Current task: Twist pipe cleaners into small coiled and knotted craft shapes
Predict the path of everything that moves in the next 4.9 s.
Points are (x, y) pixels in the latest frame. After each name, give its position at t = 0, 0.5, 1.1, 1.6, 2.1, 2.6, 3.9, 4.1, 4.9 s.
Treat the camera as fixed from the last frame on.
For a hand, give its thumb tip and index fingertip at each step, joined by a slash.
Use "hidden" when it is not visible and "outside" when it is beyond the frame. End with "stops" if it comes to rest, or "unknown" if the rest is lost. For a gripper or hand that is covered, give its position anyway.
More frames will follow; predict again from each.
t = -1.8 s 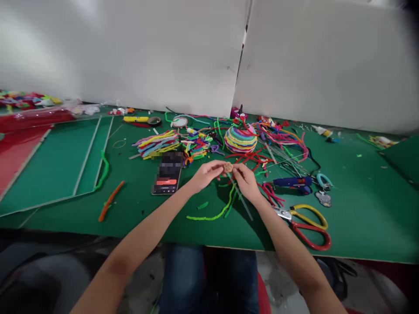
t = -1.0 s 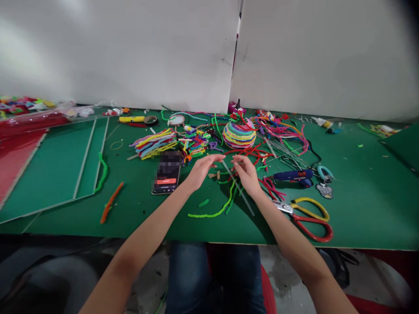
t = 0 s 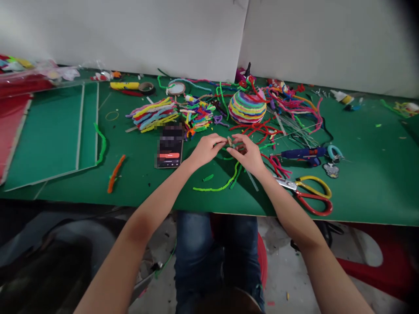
small tan coiled pipe cleaner: (230, 141) (231, 144) (233, 142) (236, 144) (236, 143) (237, 144) (238, 151) (235, 144) (234, 148)
left hand: (225, 143)/(229, 144) (231, 143)/(231, 143) (232, 147)/(231, 145) (236, 144)/(235, 146) (238, 149)/(238, 147) (235, 143)/(234, 147) (237, 151)/(232, 155) (233, 144)/(234, 143) (233, 147)/(231, 151)
right hand: (228, 149)/(231, 138) (234, 142)/(232, 139) (235, 143)/(232, 141) (241, 143)/(237, 140) (241, 143)/(237, 140) (241, 142)/(236, 140) (243, 149)/(237, 147) (240, 145)/(236, 143) (238, 147)/(233, 145)

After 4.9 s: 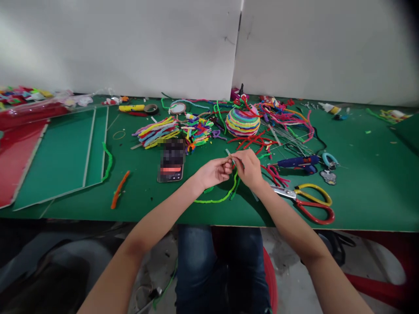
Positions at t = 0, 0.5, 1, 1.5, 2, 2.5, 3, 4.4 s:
left hand: (231, 159)/(229, 163) (230, 157)/(228, 164) (228, 162)/(235, 156) (229, 163)/(231, 163) (230, 161)/(227, 165) (232, 163)/(231, 166) (233, 166)/(230, 162) (230, 166)/(228, 164)
right hand: (235, 159)/(230, 158) (231, 160)/(228, 158) (236, 156)/(236, 165) (232, 157)/(234, 166) (232, 158)/(230, 162) (235, 159)/(232, 158) (235, 156)/(232, 156) (234, 157)/(236, 161)

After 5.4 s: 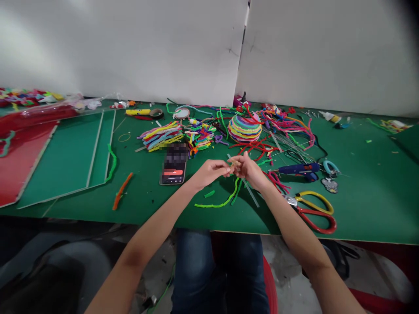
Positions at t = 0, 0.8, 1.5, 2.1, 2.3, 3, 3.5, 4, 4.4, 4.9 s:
small tan coiled pipe cleaner: (234, 166) (232, 165) (234, 160) (235, 166) (236, 166) (233, 170) (231, 168) (225, 155) (219, 150) (215, 164)
left hand: (232, 171)/(231, 173) (228, 171)/(229, 175) (230, 167)/(230, 171) (234, 169)/(233, 173) (233, 171)/(232, 174) (233, 173)/(231, 175) (231, 173)/(229, 176) (225, 161)/(224, 164) (218, 157)/(218, 160) (215, 163)/(215, 165)
right hand: (243, 151)/(229, 163) (231, 164)/(234, 163) (240, 153)/(237, 152) (234, 159)/(240, 168) (238, 157)/(237, 167) (230, 162)/(233, 165) (228, 162)/(232, 154) (245, 155)/(248, 143) (235, 171)/(233, 166) (236, 156)/(236, 156)

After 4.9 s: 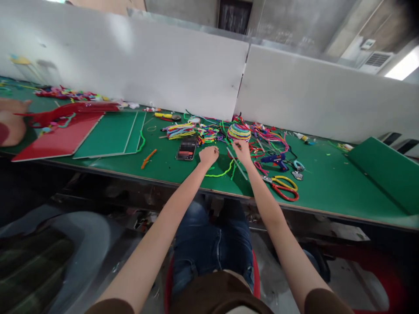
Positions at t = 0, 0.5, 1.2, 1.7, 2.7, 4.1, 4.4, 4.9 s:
long lime green pipe cleaner: (225, 173) (225, 173) (226, 160) (236, 177) (247, 155) (231, 147) stops
translucent glue stick: (237, 163) (237, 163) (237, 163) (237, 163) (237, 163) (242, 135) (246, 136) (248, 141)
left hand: (216, 150)/(216, 153) (222, 153)/(220, 155) (219, 160)/(218, 162) (218, 176)/(215, 179) (233, 153)/(237, 153) (229, 148)/(231, 146) (231, 149)/(231, 143) (231, 150)/(233, 144)
right hand: (232, 142)/(232, 145) (237, 142)/(237, 144) (232, 162)/(230, 160) (256, 182)/(254, 182) (253, 150)/(251, 155) (236, 149)/(236, 150) (237, 151)/(237, 151) (237, 153)/(235, 152)

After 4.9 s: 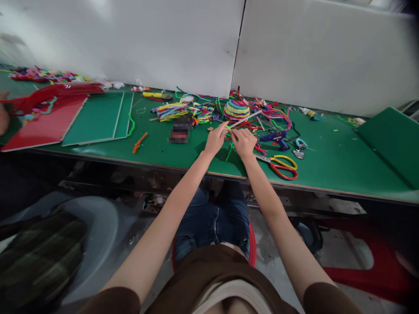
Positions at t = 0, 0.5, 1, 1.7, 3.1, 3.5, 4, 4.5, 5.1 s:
long lime green pipe cleaner: (228, 128) (230, 129) (231, 133) (228, 134) (219, 127) (232, 143) (231, 148) (227, 125) (228, 123)
translucent glue stick: (245, 119) (248, 123) (250, 116) (246, 121) (242, 106) (239, 135) (263, 152) (256, 112) (250, 119)
left hand: (227, 130)/(229, 124) (227, 131)/(230, 127) (229, 130)/(231, 135) (227, 133)/(227, 135) (217, 123)/(222, 129) (231, 141)/(229, 144) (232, 148)/(231, 153) (223, 125)/(227, 128) (222, 125)/(223, 126)
right hand: (233, 133)/(231, 133) (232, 132)/(230, 130) (232, 132)/(230, 129) (230, 133)/(228, 134) (224, 128)/(224, 133) (238, 137)/(241, 137) (236, 144)/(238, 146) (231, 131)/(231, 136) (235, 125)/(233, 129)

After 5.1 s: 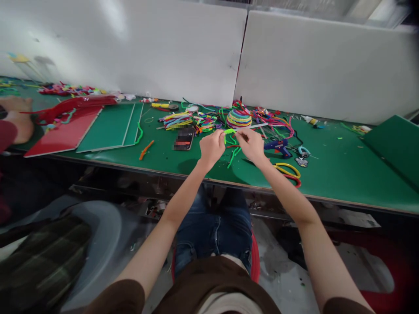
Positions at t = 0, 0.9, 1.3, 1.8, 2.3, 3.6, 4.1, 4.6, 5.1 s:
long lime green pipe cleaner: (229, 132) (232, 134) (230, 137) (229, 137) (231, 139) (236, 140) (235, 139) (229, 165) (235, 148)
translucent glue stick: (251, 127) (252, 122) (243, 121) (233, 116) (232, 113) (237, 117) (233, 117) (222, 168) (246, 135)
left hand: (224, 133)/(225, 134) (228, 137)/(230, 136) (231, 139)/(231, 139) (229, 136)/(230, 135) (231, 137)/(232, 137) (237, 140)/(237, 136) (236, 140)/(236, 137) (230, 165)/(231, 163) (229, 149)/(232, 147)
right hand: (236, 134)/(234, 137) (234, 139)/(230, 140) (234, 142)/(230, 138) (235, 144)/(232, 143) (232, 144)/(233, 144) (236, 140)/(236, 140) (238, 141)/(235, 140) (235, 167)/(232, 171) (239, 140)/(233, 156)

